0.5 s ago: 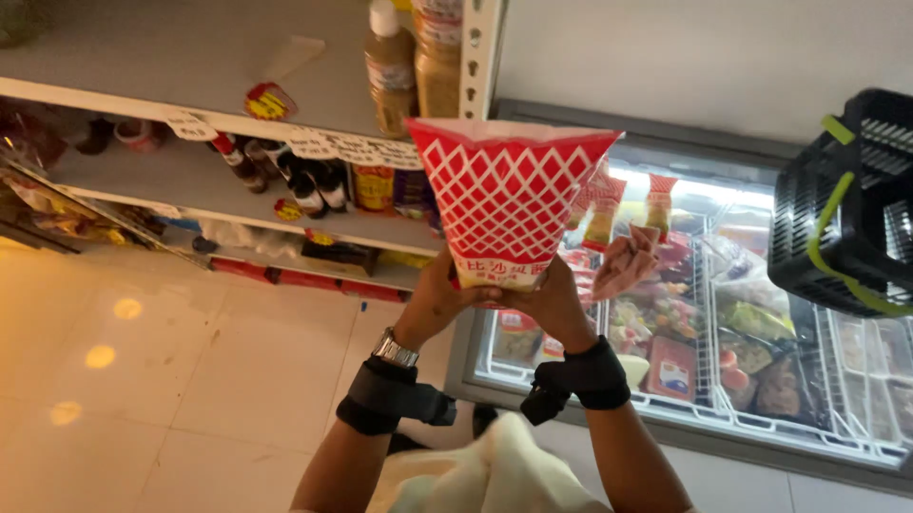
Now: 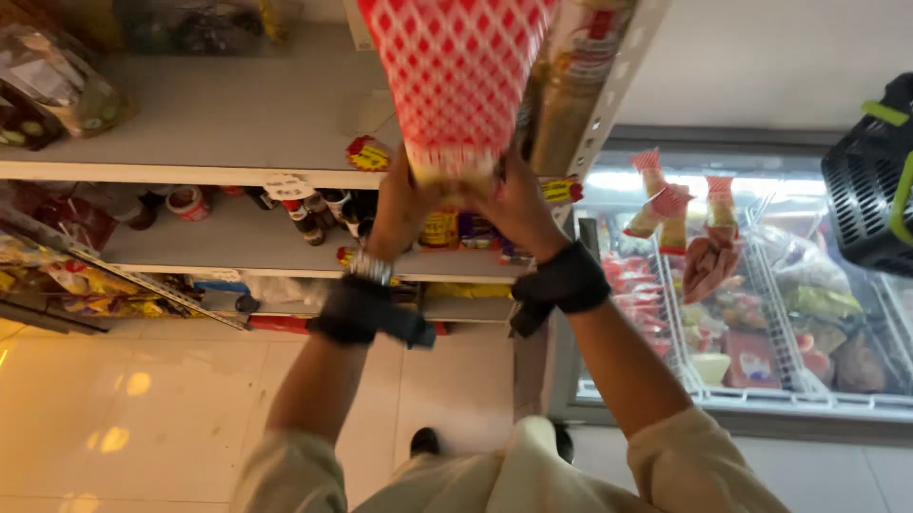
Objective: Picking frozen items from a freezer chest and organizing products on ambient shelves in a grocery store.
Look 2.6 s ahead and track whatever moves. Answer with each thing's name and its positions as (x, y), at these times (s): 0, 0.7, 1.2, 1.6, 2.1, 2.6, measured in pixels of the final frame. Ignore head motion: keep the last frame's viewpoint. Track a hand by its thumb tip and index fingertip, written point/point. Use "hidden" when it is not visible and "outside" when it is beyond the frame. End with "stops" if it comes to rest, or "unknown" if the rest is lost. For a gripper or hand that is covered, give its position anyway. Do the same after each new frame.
large red-and-white mayonnaise pouch: (456, 83) (449, 36) (443, 44) (454, 94) (454, 94) hidden
crumpled pink cloth: (709, 262) (709, 262) (709, 262) (709, 262) (709, 262) (725, 291)
left hand: (455, 182)/(434, 141) (447, 105)/(433, 81) (437, 121)/(418, 89) (498, 198)/(497, 194) (689, 308)/(684, 296) (644, 285)/(614, 263)
right hand: (456, 190)/(483, 133) (478, 146)/(472, 108) (507, 197)/(506, 184) (600, 244)/(597, 234) (741, 293)/(758, 279) (720, 297)/(747, 289)

